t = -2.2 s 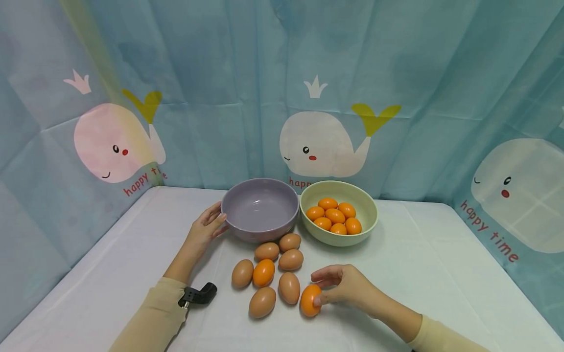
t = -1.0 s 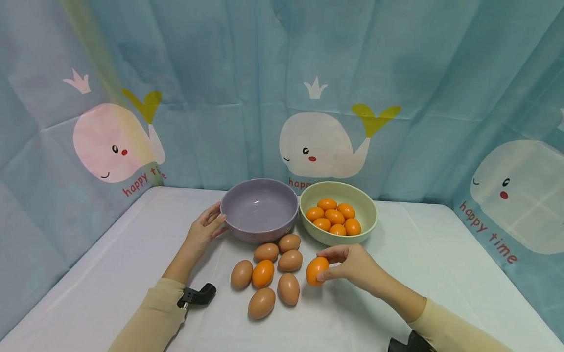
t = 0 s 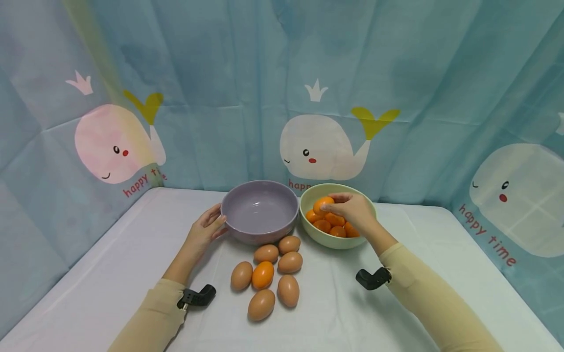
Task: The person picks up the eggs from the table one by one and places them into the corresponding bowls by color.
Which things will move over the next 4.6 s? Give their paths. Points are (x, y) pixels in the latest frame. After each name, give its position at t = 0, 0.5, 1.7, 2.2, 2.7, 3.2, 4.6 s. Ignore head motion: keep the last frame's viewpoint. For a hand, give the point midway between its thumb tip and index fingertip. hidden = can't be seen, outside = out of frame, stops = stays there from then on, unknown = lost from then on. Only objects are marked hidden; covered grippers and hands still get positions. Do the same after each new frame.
orange egg: (323, 206) (318, 203) (313, 209) (312, 212) stops
right hand: (319, 202) (314, 199) (306, 206) (307, 208) (309, 206) (298, 238) (286, 287)

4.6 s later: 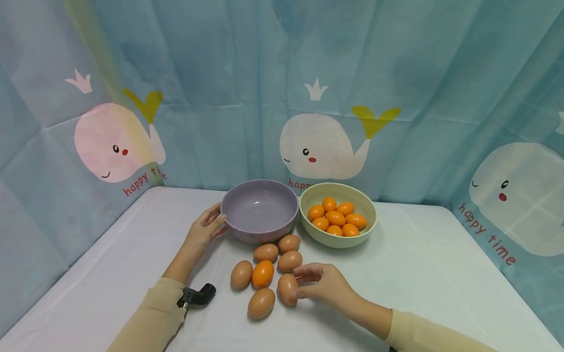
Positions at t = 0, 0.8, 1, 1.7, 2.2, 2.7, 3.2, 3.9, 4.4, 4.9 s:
brown egg: (287, 289) (287, 289) (287, 274) (269, 226) (261, 208) (255, 208) (253, 217) (253, 222) (260, 221) (260, 221)
right hand: (286, 286) (282, 288) (284, 273) (263, 223) (255, 205) (249, 206) (247, 215) (249, 221) (246, 208) (262, 221)

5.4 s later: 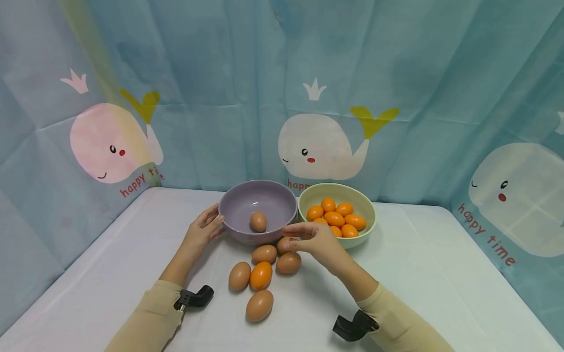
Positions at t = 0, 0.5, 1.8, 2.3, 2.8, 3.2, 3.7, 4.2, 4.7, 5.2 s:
brown egg: (288, 263) (288, 263) (288, 263) (289, 264) (289, 263) (289, 261) (290, 254) (283, 231) (278, 207) (274, 201)
right hand: (277, 238) (284, 246) (284, 261) (285, 261) (286, 261) (285, 258) (287, 251) (280, 228) (274, 204) (268, 197)

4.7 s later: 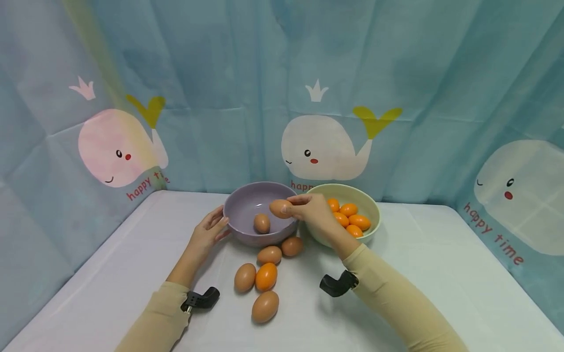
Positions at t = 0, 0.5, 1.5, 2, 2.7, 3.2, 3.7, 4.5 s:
brown egg: (282, 208) (277, 203) (267, 204) (265, 207) (266, 214) stops
right hand: (277, 205) (272, 198) (261, 201) (259, 205) (260, 212) (262, 200) (274, 213) (289, 237)

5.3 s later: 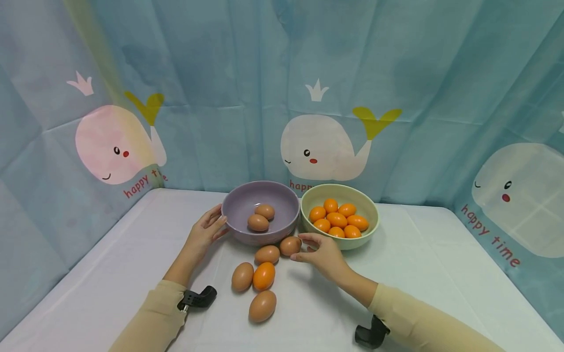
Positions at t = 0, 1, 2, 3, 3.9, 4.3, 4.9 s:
brown egg: (290, 246) (290, 246) (290, 249) (279, 224) (264, 213) (262, 212) (259, 212)
right hand: (289, 246) (282, 246) (282, 247) (269, 219) (255, 210) (253, 209) (250, 212)

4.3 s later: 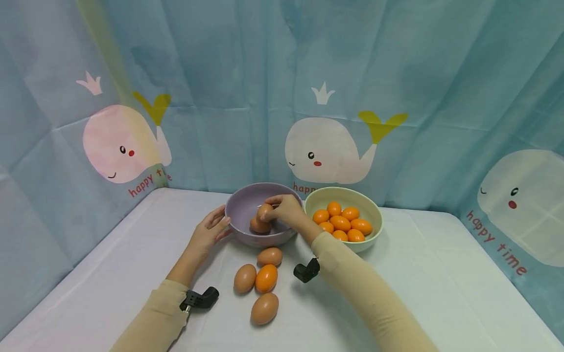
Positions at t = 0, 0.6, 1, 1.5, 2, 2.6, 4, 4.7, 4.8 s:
right hand: (257, 210) (253, 213) (253, 217) (255, 221) (253, 216) (263, 223) (276, 253) (270, 255) (269, 256)

